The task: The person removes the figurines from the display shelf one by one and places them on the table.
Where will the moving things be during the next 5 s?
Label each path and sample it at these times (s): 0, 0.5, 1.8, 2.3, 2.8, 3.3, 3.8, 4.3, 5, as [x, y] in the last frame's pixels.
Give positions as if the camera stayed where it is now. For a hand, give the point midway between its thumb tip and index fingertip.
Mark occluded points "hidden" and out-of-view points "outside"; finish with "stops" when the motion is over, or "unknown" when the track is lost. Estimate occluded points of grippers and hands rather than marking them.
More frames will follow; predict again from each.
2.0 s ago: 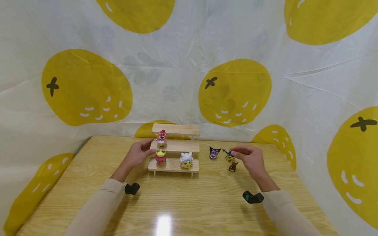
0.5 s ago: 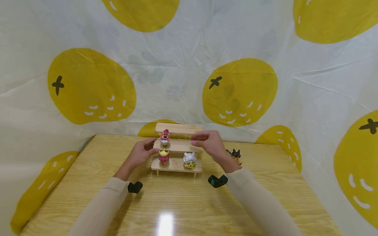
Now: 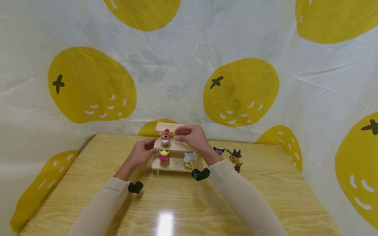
pink bear figurine with red hat: [165, 138] [165, 138] [172, 139] [183, 137] [194, 136] [203, 136] [209, 139] [213, 142] [217, 144]
right hand: [177, 134] [167, 131] [174, 132] [185, 130] [196, 129] [206, 130] [211, 133] [215, 135] [219, 139]

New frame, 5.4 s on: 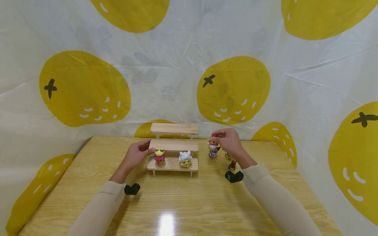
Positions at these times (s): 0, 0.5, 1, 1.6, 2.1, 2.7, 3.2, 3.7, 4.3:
pink bear figurine with red hat: [213, 144] [215, 146] [216, 147] [216, 149] [216, 150] [216, 152] stops
right hand: [215, 137] [218, 139] [218, 141] [218, 142] [218, 144] [219, 146] [219, 148] stops

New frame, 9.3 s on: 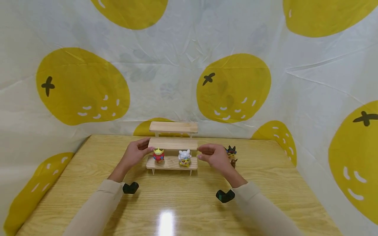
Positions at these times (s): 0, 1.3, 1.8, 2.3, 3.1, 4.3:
yellow figurine with white hood: [185, 158] [184, 158] [189, 158] [196, 159] [203, 161] [211, 161]
right hand: [202, 153] [185, 157] [191, 158] [197, 159] [205, 160] [215, 160]

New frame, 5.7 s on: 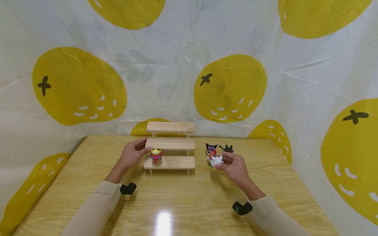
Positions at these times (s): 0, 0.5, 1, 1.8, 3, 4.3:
yellow figurine with white hood: [217, 161] [219, 162] [222, 163] [226, 164] [229, 167] [233, 171]
right hand: [220, 161] [222, 161] [225, 162] [229, 163] [233, 165] [236, 169]

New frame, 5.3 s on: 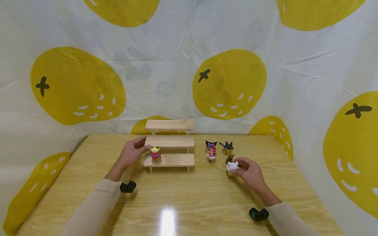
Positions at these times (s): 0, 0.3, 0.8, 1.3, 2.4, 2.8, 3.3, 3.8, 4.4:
right hand: [236, 166] [237, 165] [240, 161] [230, 156] [185, 157] [173, 155] [162, 151] [156, 150] [154, 151]

